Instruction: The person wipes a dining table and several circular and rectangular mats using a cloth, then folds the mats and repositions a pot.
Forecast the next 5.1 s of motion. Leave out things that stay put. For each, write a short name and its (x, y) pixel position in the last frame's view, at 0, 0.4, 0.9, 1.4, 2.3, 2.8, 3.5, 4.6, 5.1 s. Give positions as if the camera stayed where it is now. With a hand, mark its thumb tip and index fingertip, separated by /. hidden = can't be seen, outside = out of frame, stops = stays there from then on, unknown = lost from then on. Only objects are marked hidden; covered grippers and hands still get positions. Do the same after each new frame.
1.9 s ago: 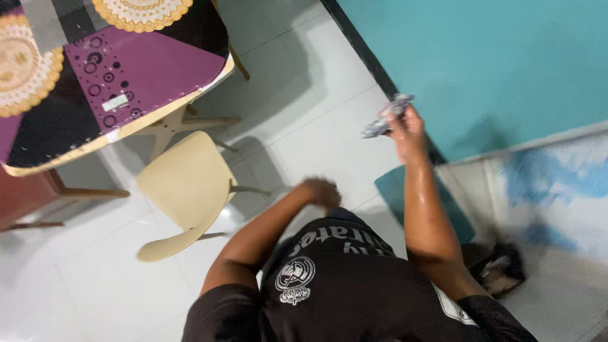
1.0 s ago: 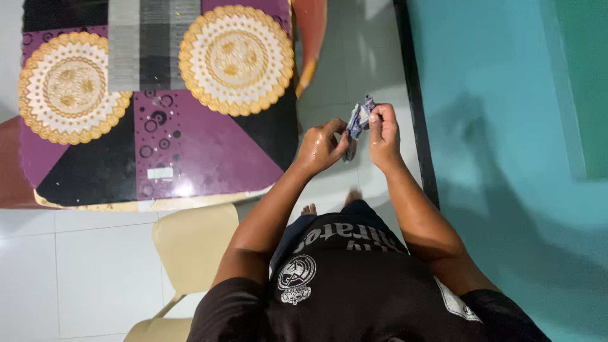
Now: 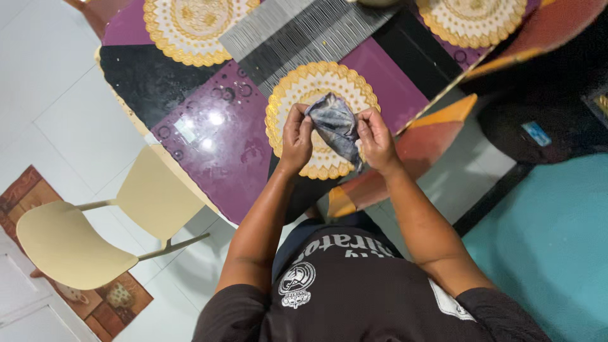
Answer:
grey patterned cloth: (335, 126) (359, 90) (394, 54) (341, 92) (324, 46) (323, 22) (337, 24) (310, 102) (359, 57)
round gold and white placemat: (321, 116) (321, 116) (321, 116) (321, 116) (348, 84) (351, 86) (347, 82) (334, 88) (334, 94)
left hand: (312, 118)/(316, 116) (324, 81)/(323, 76) (387, 86)/(381, 72) (330, 135)/(323, 121) (340, 141)/(326, 123) (336, 136)/(326, 122) (324, 116)/(309, 105) (310, 131)/(295, 120) (314, 140)/(299, 127)
right hand: (358, 124)/(357, 122) (363, 96)/(364, 67) (392, 36)/(361, 46) (340, 115)/(329, 98) (341, 74)/(326, 57) (342, 46)/(326, 31) (348, 53)/(338, 40) (323, 121)/(310, 104) (361, 79)/(347, 66)

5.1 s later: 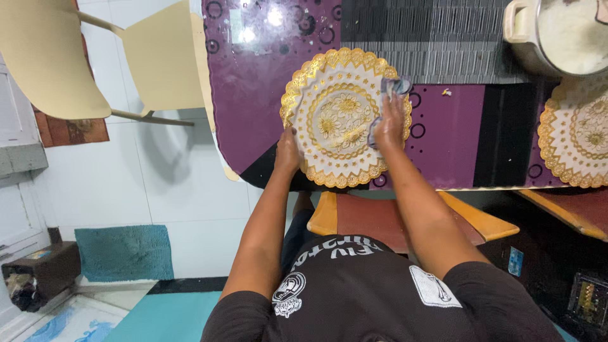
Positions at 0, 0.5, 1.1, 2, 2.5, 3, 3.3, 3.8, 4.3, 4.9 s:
grey patterned cloth: (390, 100) (378, 110) (373, 88) (364, 98) stops
round gold and white placemat: (346, 118) (347, 117) (345, 118) (306, 82) (321, 104) (401, 136) (492, 153) (554, 140) (603, 93) (540, 110)
left hand: (301, 150)/(294, 129) (300, 149)/(293, 129) (305, 149)/(295, 124) (323, 123)/(329, 59) (299, 119)/(291, 54) (372, 130)/(374, 84) (470, 128)/(467, 86) (533, 117)/(523, 88) (534, 115)/(545, 87) (490, 124)/(492, 110)
right hand: (381, 118)/(375, 96) (369, 123)/(366, 109) (372, 88)/(376, 83) (352, 96)/(346, 91) (379, 130)/(366, 124) (458, 154)/(465, 138) (580, 169)/(568, 152) outside outside (605, 127)/outside

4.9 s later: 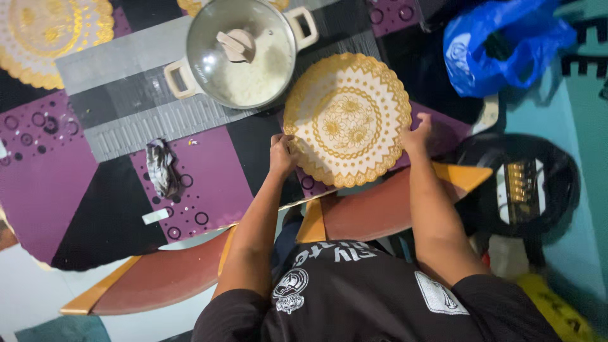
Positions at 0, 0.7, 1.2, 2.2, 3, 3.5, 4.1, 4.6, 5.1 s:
grey patterned cloth: (161, 168) (161, 168) (161, 168) (161, 168) (161, 168) (161, 168) (161, 168) (161, 168) (180, 163)
round gold and white placemat: (348, 120) (330, 174) stops
round gold and white placemat: outside outside outside hidden (348, 123) (349, 128) (345, 133) (263, 172) (67, 241)
left hand: (295, 149)/(292, 136) (297, 27)/(291, 1) (298, 11)/outside outside (322, 152)/(312, 137) (301, 159)/(299, 153) (321, 161)/(311, 146) (261, 190)/(238, 149) (98, 224)/(30, 198)
right hand: (402, 123)/(415, 111) outside (291, 3)/outside unknown

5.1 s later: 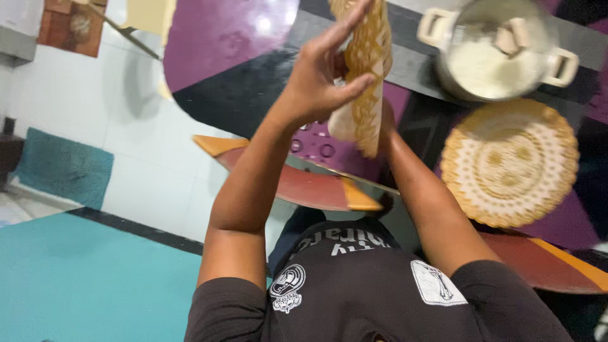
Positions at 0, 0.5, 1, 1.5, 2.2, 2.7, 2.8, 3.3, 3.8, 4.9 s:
grey patterned cloth: (334, 82) (366, 88) (281, 97) (255, 95) (328, 84) (326, 78) (341, 69) stops
round gold and white placemat: (364, 71) (276, 96) (286, 108) (285, 103) (271, 100) (273, 63) (282, 67) (433, 90) (514, 157) (496, 148)
left hand: (369, 77)/(359, 5) (240, 120)/(210, 92) (249, 140)/(226, 112) (246, 139)/(225, 106) (237, 118)/(215, 74) (269, 90)/(292, 8) (279, 87)/outside (457, 134)/(528, 18) (468, 146)/(500, 109) (443, 143)/(452, 120)
right hand: (355, 107)/(359, 94) (357, 101)/(362, 78) (293, 114)/(275, 103) (278, 108)/(267, 98) (327, 103)/(318, 88) (325, 89)/(323, 80) (332, 89)/(326, 87) (449, 108)/(441, 93) (549, 184)/(554, 178) (542, 173)/(562, 165)

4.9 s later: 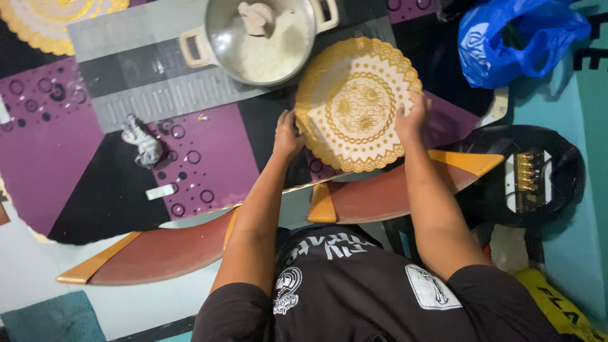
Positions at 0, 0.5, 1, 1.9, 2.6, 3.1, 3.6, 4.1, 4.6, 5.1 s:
round gold and white placemat: (358, 105) (356, 86) stops
round gold and white placemat: (52, 17) (52, 17) (52, 17) (52, 17) (52, 17) outside (53, 24) (95, 51) (96, 69) (140, 112)
left hand: (301, 133)/(294, 109) (239, 150)/(230, 128) (158, 163)/(154, 147) (149, 80)/(150, 71) (150, 72)/(154, 66) (133, 52)/(141, 50) (39, 32)/(56, 34) outside outside (5, 88)/(31, 81)
right hand: (402, 107)/(410, 91) (232, 142)/(228, 128) (153, 157)/(146, 143) (153, 60)/(148, 41) (146, 33)/(142, 14) outside (106, 79)/(108, 79) (187, 105)/(191, 97) (211, 120)/(210, 116) (227, 122)/(225, 104)

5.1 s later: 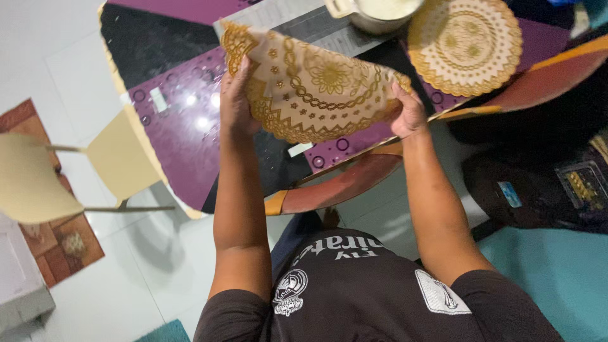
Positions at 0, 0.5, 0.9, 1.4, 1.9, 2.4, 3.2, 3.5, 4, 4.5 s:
round gold and white placemat: (318, 85) (389, 98) (479, 80) (461, 78) (455, 78) (457, 78) (466, 78) (475, 75) (459, 98) (423, 119)
left hand: (246, 61)/(261, 54) (330, 80)/(331, 71) (441, 58)/(441, 41) (418, 98)/(412, 89) (397, 98)/(393, 92) (406, 96)/(390, 92) (416, 88)/(411, 82) (414, 107)/(408, 102) (402, 108)/(370, 82) (310, 130)/(295, 120)
right hand: (396, 82)/(383, 70) (469, 90)/(469, 73) (556, 66)/(567, 46) (516, 92)/(519, 83) (506, 96)/(509, 91) (508, 87)/(525, 81) (497, 92)/(511, 80) (528, 70)/(532, 58) (523, 84)/(506, 67) (475, 94)/(465, 80)

